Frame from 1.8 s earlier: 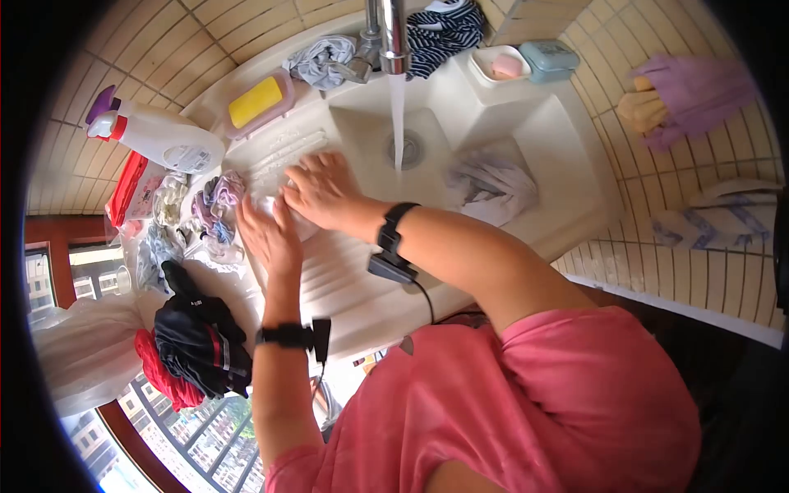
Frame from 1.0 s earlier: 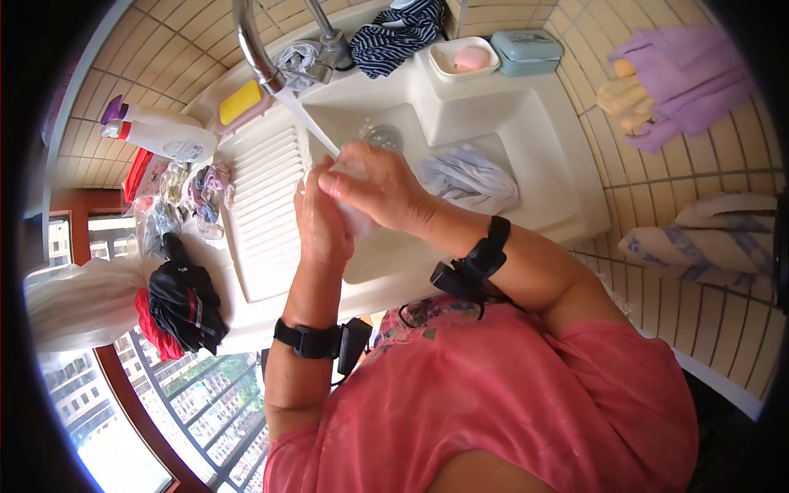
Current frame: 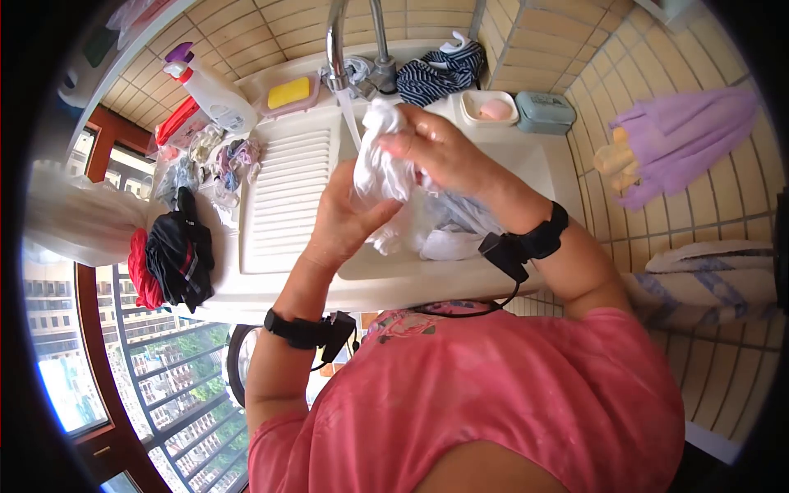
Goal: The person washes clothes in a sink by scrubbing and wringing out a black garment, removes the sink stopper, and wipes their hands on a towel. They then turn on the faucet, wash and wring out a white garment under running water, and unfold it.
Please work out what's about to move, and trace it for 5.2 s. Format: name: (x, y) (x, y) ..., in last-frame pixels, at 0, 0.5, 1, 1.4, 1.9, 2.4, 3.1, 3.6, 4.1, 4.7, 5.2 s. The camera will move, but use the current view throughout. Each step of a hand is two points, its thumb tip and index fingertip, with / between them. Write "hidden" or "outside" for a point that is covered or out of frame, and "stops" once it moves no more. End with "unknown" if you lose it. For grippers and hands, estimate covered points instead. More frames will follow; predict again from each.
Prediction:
white garment: (386, 170) (376, 167) (409, 147) (426, 174) (401, 192) (411, 180) (398, 193) (381, 215) (394, 212) (400, 203) (398, 198)
left hand: (384, 201)/(373, 162) (322, 162)/(324, 144) (343, 171)/(320, 146) (319, 213)/(328, 191) (372, 219)/(359, 209) (386, 227)/(374, 215) (378, 208)/(370, 217) (362, 198)/(386, 201) (375, 200)/(370, 209) (379, 212)/(377, 216) (375, 208)/(372, 215)
right hand: (383, 142)/(373, 138) (427, 109)/(421, 108) (462, 88)/(440, 81) (455, 77)/(444, 72) (401, 206)/(391, 175) (389, 137)/(395, 149) (401, 194)/(405, 173) (370, 200)/(378, 199) (402, 194)/(396, 183) (368, 118)/(363, 113) (353, 92)/(346, 83)

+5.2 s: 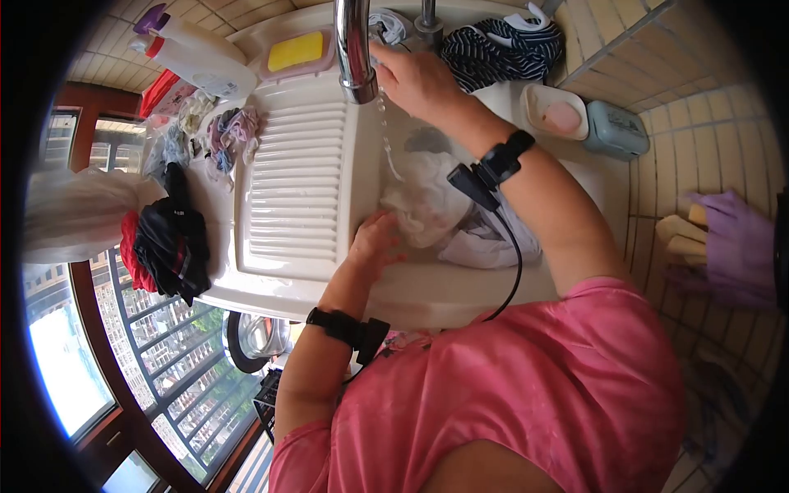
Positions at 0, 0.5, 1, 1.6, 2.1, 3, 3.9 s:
white garment: (424, 200) (405, 193) (419, 184) (429, 174) (417, 193) (407, 166) (437, 150)
left hand: (395, 214)/(390, 212) (408, 174)/(418, 175) (398, 170)/(413, 172) (402, 190)/(410, 151) (408, 145)/(398, 145) (412, 151)/(379, 140) (445, 176)/(432, 167)
right hand: (381, 68)/(372, 54) (390, 198)/(390, 179) (425, 151)/(436, 155) (458, 127)/(432, 142) (450, 157)/(395, 180) (401, 191)/(403, 163) (413, 203)/(419, 199)

